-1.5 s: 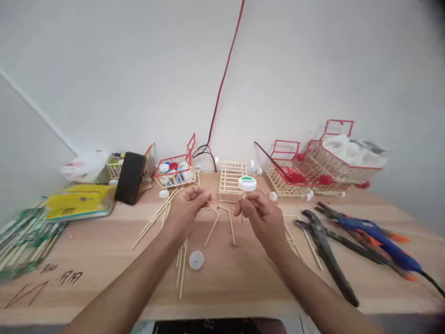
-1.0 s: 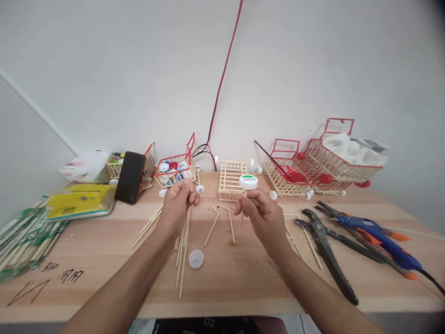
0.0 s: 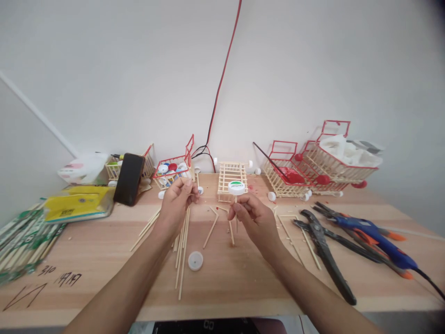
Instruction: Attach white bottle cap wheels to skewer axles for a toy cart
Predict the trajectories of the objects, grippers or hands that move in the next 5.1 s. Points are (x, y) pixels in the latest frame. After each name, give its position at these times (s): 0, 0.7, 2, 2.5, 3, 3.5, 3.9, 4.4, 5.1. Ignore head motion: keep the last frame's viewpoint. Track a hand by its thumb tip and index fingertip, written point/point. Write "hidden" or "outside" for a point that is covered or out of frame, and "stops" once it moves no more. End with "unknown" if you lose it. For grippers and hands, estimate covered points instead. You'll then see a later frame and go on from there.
left hand: (196, 181)/(195, 191) (189, 176)/(188, 192) (191, 208)/(199, 203) (190, 212)/(194, 214) (194, 210)/(194, 214) (192, 209)/(194, 214) (209, 205)/(209, 203) (221, 213)/(222, 214) (202, 195)/(200, 197)

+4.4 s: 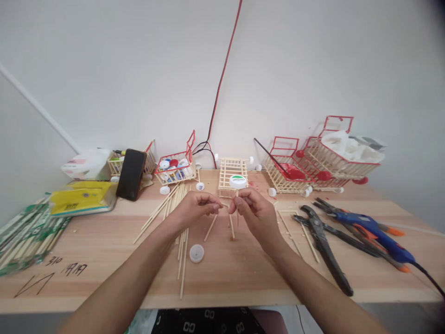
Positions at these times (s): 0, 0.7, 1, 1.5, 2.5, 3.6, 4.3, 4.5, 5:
white and green bottle cap wheel on a skewer axle: (238, 183) (239, 183) (235, 186) (235, 186) (230, 189) (230, 189) (229, 191) (229, 191) (233, 189)
left hand: (222, 208)/(223, 209) (203, 190)/(201, 192) (201, 180)/(196, 189) (199, 183)/(195, 183) (213, 180)/(209, 175) (231, 192)/(233, 182) (230, 194)/(233, 181) (230, 194)/(232, 184) (200, 184)/(201, 175)
right hand: (235, 199)/(234, 204) (237, 199)/(236, 204) (234, 200)/(233, 206) (233, 200)/(233, 207) (232, 202)/(231, 209) (232, 204)/(231, 211) (231, 205)/(231, 214) (231, 206)/(230, 214) (234, 203)/(232, 210)

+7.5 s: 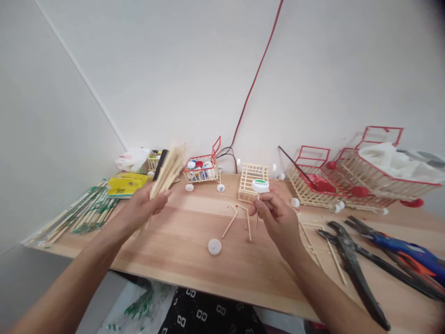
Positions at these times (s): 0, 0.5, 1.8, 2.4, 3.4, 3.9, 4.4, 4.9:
white and green bottle cap wheel on a skewer axle: (260, 187) (260, 187) (260, 187) (260, 187) (255, 188) (256, 187) (249, 189) (238, 178)
bundle of bare bamboo skewers: (159, 186) (161, 193) hidden (170, 196) (174, 200) stops
left hand: (171, 191)/(162, 200) (184, 197)/(178, 205) unknown
right hand: (256, 201)/(255, 207) (256, 201)/(255, 206) (257, 201)/(256, 205) (257, 200)/(255, 205) (253, 201)/(252, 207) (254, 200)/(252, 205) (247, 199)/(245, 205) (235, 188)/(234, 194)

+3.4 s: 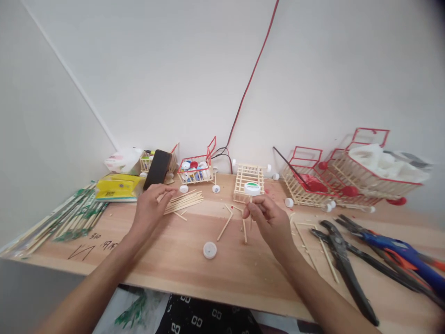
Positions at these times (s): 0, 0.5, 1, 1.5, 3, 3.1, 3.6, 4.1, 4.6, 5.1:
white and green bottle cap wheel on a skewer axle: (252, 190) (253, 189) (245, 191) (234, 179) (230, 185) stops
left hand: (176, 192)/(177, 194) (228, 181)/(225, 182) (236, 197)/(236, 185) (234, 195)/(232, 188) (226, 187)/(222, 175) (227, 188)/(223, 176) (228, 189)/(227, 179) stops
right hand: (249, 203)/(249, 209) (250, 202)/(249, 207) (244, 201)/(242, 207) (231, 190)/(230, 196) (229, 197)/(229, 203) (229, 197)/(228, 203) (227, 199)/(227, 204) stops

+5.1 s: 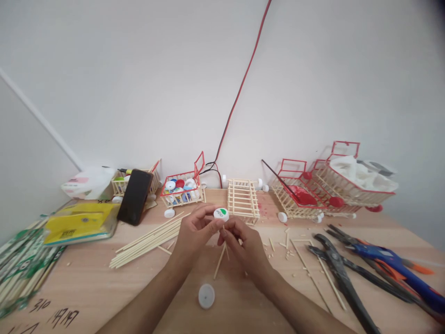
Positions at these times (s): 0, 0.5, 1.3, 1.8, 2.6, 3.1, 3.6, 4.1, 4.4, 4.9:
white and green bottle cap wheel on a skewer axle: (222, 215) (223, 215) (220, 216) (227, 212) (231, 200) (222, 204) (215, 210) stops
left hand: (223, 219)/(221, 207) (218, 214)/(217, 202) (223, 219)/(222, 212) (211, 206)/(213, 198) (233, 239)/(235, 245) (219, 215)/(216, 199) (215, 210)/(216, 204) (216, 212)/(216, 208) (217, 212)/(216, 208) (199, 200)/(213, 200)
right hand: (223, 230)/(222, 237) (223, 228)/(222, 235) (221, 231)/(220, 239) (226, 225)/(225, 233) (230, 221)/(225, 222) (224, 226)/(220, 230) (220, 233)/(215, 237) stops

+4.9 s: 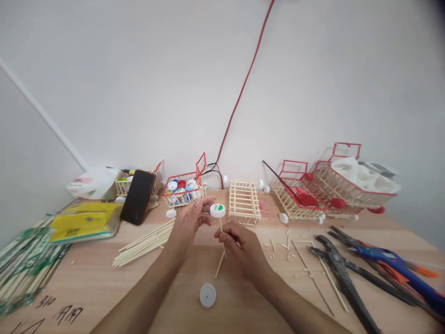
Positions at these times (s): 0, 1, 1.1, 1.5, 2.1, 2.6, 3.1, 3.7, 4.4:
white and green bottle cap wheel on a skewer axle: (218, 212) (218, 211) (219, 210) (222, 209) (219, 210) (219, 210) (228, 207) (230, 205) (233, 200)
left hand: (201, 200)/(215, 200) (208, 206)/(217, 201) (203, 201)/(217, 201) (215, 210)/(217, 200) (218, 214)/(219, 204) (214, 210)/(217, 199) (218, 213)/(221, 209) (226, 218)/(233, 224) (230, 226)/(231, 219)
right hand: (222, 233)/(217, 238) (222, 233)/(217, 238) (223, 232)/(218, 237) (224, 229)/(219, 234) (223, 232)/(217, 237) (223, 232)/(218, 236) (228, 228)/(220, 232) (229, 227)/(222, 235) (230, 223)/(225, 228)

